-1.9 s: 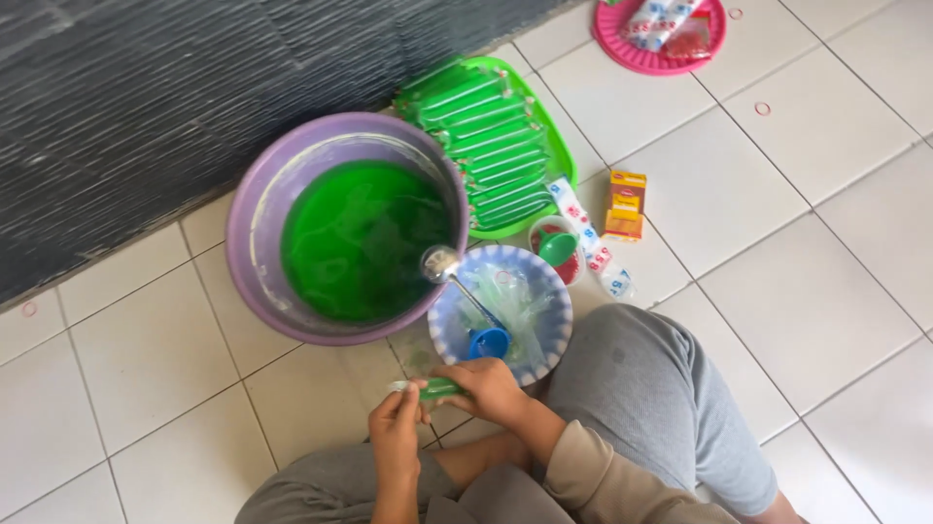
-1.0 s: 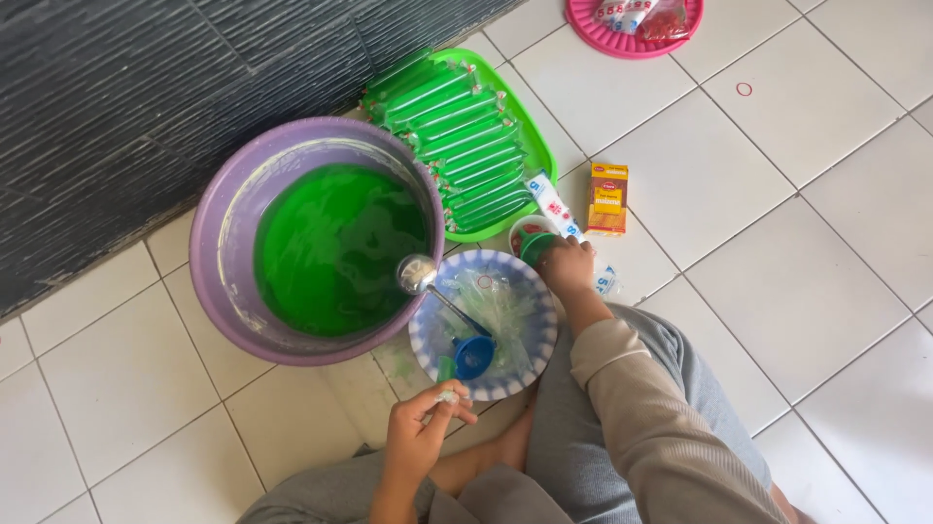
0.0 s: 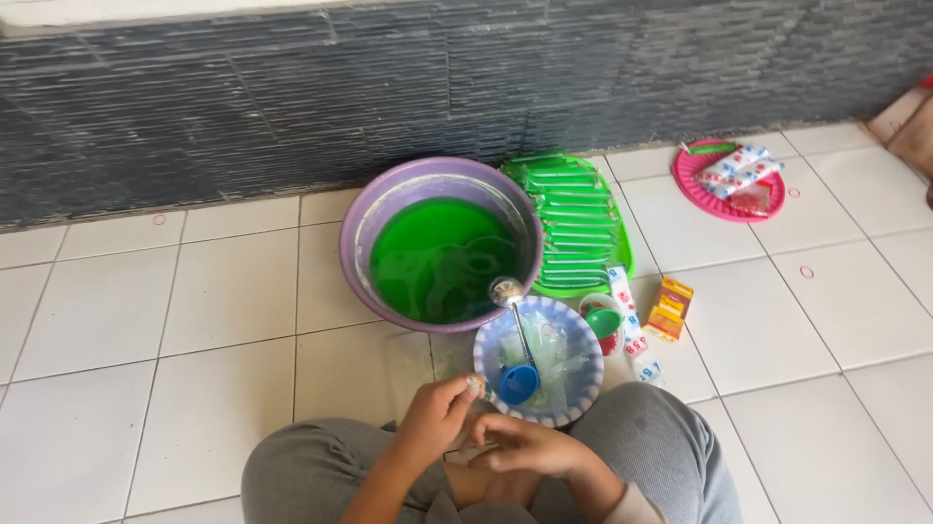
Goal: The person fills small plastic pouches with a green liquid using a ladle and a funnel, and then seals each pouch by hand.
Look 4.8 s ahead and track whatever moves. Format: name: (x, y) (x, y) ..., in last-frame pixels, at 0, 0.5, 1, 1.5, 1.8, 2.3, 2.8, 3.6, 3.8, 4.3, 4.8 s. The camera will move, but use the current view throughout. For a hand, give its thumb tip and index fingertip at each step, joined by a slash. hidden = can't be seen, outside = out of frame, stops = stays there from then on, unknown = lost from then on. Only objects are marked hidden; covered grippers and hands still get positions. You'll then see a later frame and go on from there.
green liquid pouch: (475, 387) (510, 379) (455, 314) (485, 446) (420, 454) (453, 413) (451, 415) (455, 422) (472, 400) (516, 343) (561, 286)
left hand: (476, 387)/(483, 395) (469, 313)/(473, 337) (448, 357)/(443, 373) (458, 382)/(457, 400) (447, 393)/(433, 406) (448, 409)/(453, 422) (428, 402)/(442, 407) (448, 422)/(453, 424) (475, 424)/(472, 405) (484, 410)/(481, 394) (537, 312)/(543, 283)
right hand: (485, 464)/(481, 449) (423, 337)/(428, 323) (417, 405)/(434, 411) (459, 371)/(471, 386) (497, 371)/(479, 378) (491, 393)/(490, 421) (471, 394)/(460, 399) (478, 409)/(479, 415) (483, 419)/(482, 419) (486, 402)/(487, 405) (609, 265)/(608, 266)

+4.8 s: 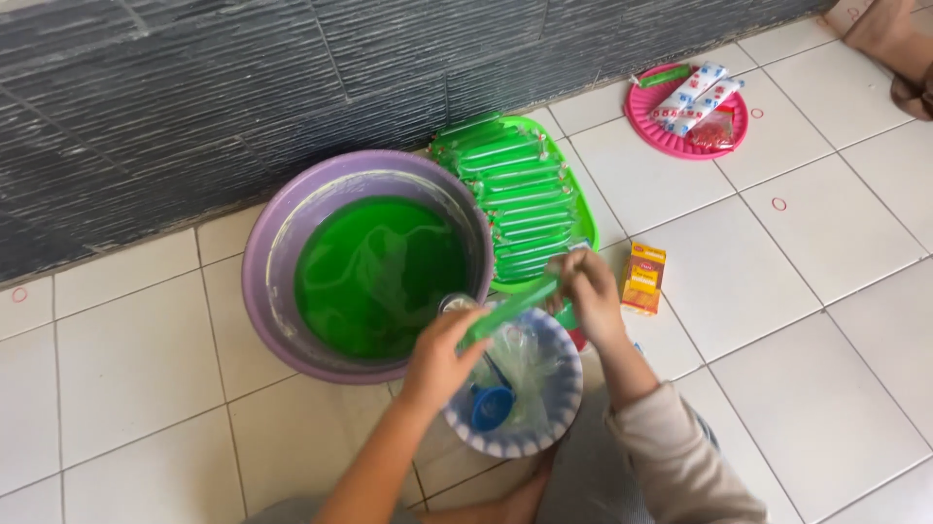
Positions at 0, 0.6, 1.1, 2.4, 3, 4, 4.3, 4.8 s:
green liquid pouch: (512, 309) (508, 158) (506, 149) hidden hidden hidden hidden hidden
clear plastic pouch: hidden hidden hidden (467, 464) (385, 430) (410, 431) (413, 436) hidden
blue funnel: (491, 408) (491, 408) (491, 408) (491, 408) (478, 413) (463, 424) (465, 422) (442, 440)
left hand: (490, 343)/(490, 310) (471, 168)/(476, 151) (478, 165)/(490, 142) (459, 489)/(469, 462) (381, 426)/(375, 426) (403, 424)/(404, 428) (408, 432)/(408, 435) (418, 437)/(417, 427)
right hand: (565, 273)/(564, 275) (545, 146)/(549, 144) (547, 147)/(534, 125) (452, 416)/(437, 424) (486, 398)/(477, 391) (472, 399)/(471, 398) (470, 404)/(467, 402) (448, 414)/(448, 410)

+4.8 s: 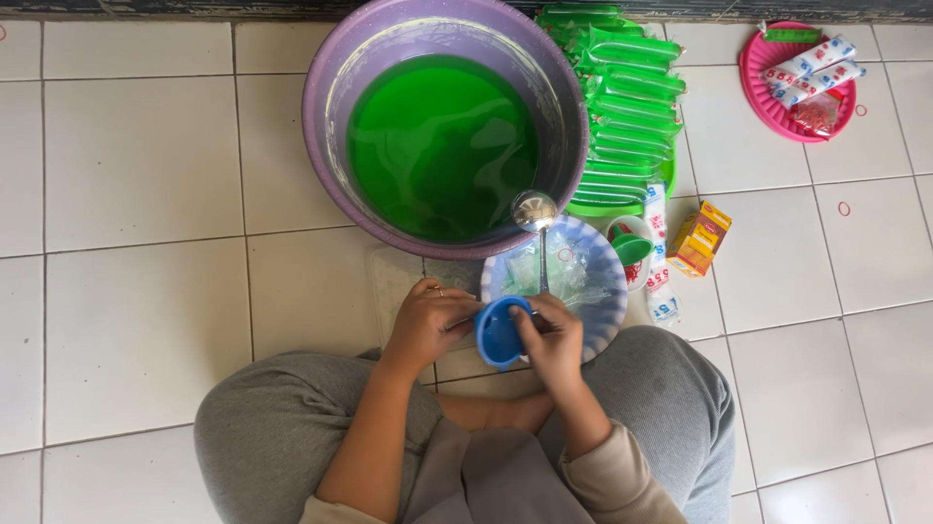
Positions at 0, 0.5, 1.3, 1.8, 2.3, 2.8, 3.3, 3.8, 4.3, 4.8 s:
blue funnel: (503, 330) (448, 276) (423, 238) (437, 237) (441, 238) (443, 247) (445, 242) (443, 244) (444, 241) (430, 238)
metal ladle: (542, 243) (544, 245) (519, 206) (534, 201) (523, 252) (533, 204) (554, 188) (530, 260) (550, 197) (528, 212)
left hand: (478, 321)/(482, 311) (441, 280)/(441, 282) (431, 268)/(425, 253) (431, 267)/(421, 251) (441, 267)/(432, 250) (443, 270)/(444, 262) (446, 268)/(441, 250) stops
right hand: (516, 308)/(516, 304) (573, 279)/(539, 266) (521, 213)/(521, 208) (576, 193)/(554, 203) (556, 317)/(545, 307) (541, 208)/(540, 205) (598, 181)/(583, 184) (559, 297)/(551, 291) (580, 226)/(571, 222) (558, 204)/(547, 210)

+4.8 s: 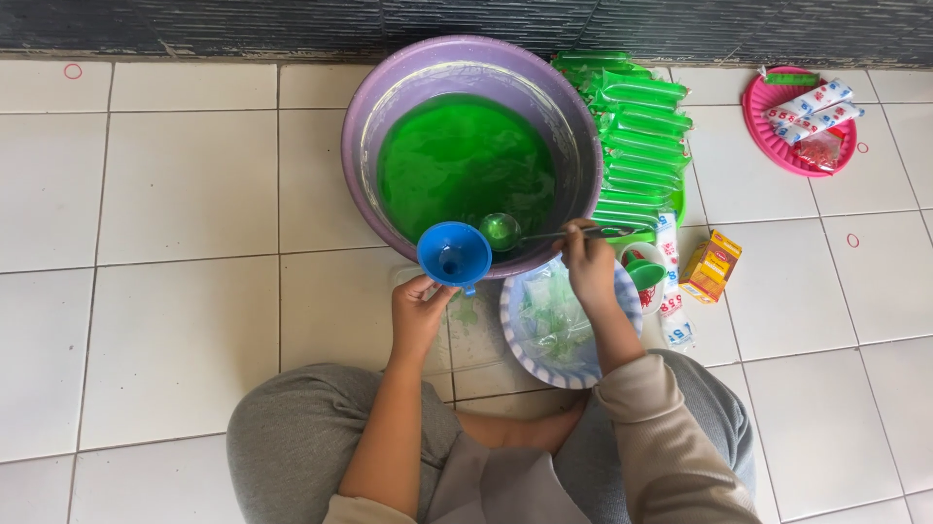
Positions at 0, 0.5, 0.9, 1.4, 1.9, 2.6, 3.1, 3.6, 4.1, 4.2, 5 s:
clear plastic pouch: (465, 310) (464, 308) (466, 308) (466, 310) (466, 310) (469, 321) (473, 317) (485, 314) (500, 327) (499, 330) (477, 317)
blue funnel: (453, 255) (452, 251) (449, 253) (450, 252) (451, 255) (465, 273) (573, 285) (575, 306) stops
metal ladle: (544, 234) (559, 221) (543, 257) (539, 261) (548, 234) (547, 279) stops
left hand: (463, 281)/(458, 268) (461, 281)/(457, 265) (460, 282)/(457, 263) (462, 283)/(459, 268) (461, 282)/(458, 267) (466, 298)/(469, 294) (483, 305)/(487, 295) (490, 321)/(481, 297) (501, 334)/(510, 322) (505, 337)/(508, 336) (466, 301)/(475, 302)
right hand: (572, 227)/(561, 233) (603, 217)/(588, 217) (568, 277)/(565, 269) (574, 327)/(564, 317) (560, 239)/(561, 237) (573, 312)/(545, 310) (579, 318)/(587, 311) (488, 320)/(490, 305) (499, 324)/(500, 320) (493, 330)/(494, 326) (491, 328)/(484, 312)

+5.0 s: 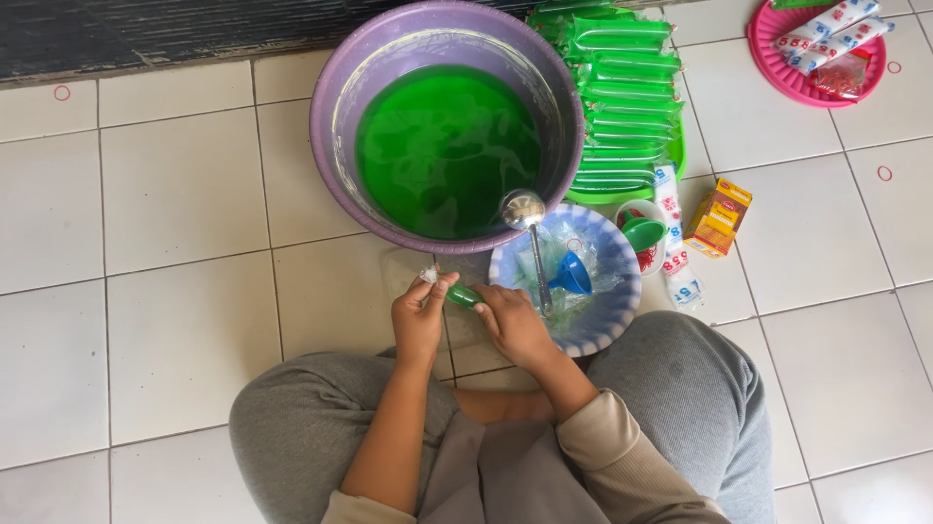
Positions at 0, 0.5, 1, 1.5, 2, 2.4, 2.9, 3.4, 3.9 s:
clear plastic pouch: (459, 294) (499, 307) (571, 304) (618, 314) (557, 347) (535, 354) (501, 363) (527, 495) (571, 362)
left hand: (444, 280)/(455, 279) (475, 290)/(487, 293) (577, 311)/(586, 317) (626, 343)/(630, 355) (562, 355)/(570, 367) (539, 352)/(547, 367) (500, 358)/(511, 352) (525, 428)/(520, 457) (498, 328)/(492, 353)
right hand: (476, 305)/(470, 289) (499, 324)/(496, 295) (554, 293)/(557, 267) (663, 251)/(669, 255) (656, 247)/(651, 250) (646, 266)/(645, 269) (538, 417)/(516, 415) (545, 383)/(569, 369) (440, 345)/(441, 314)

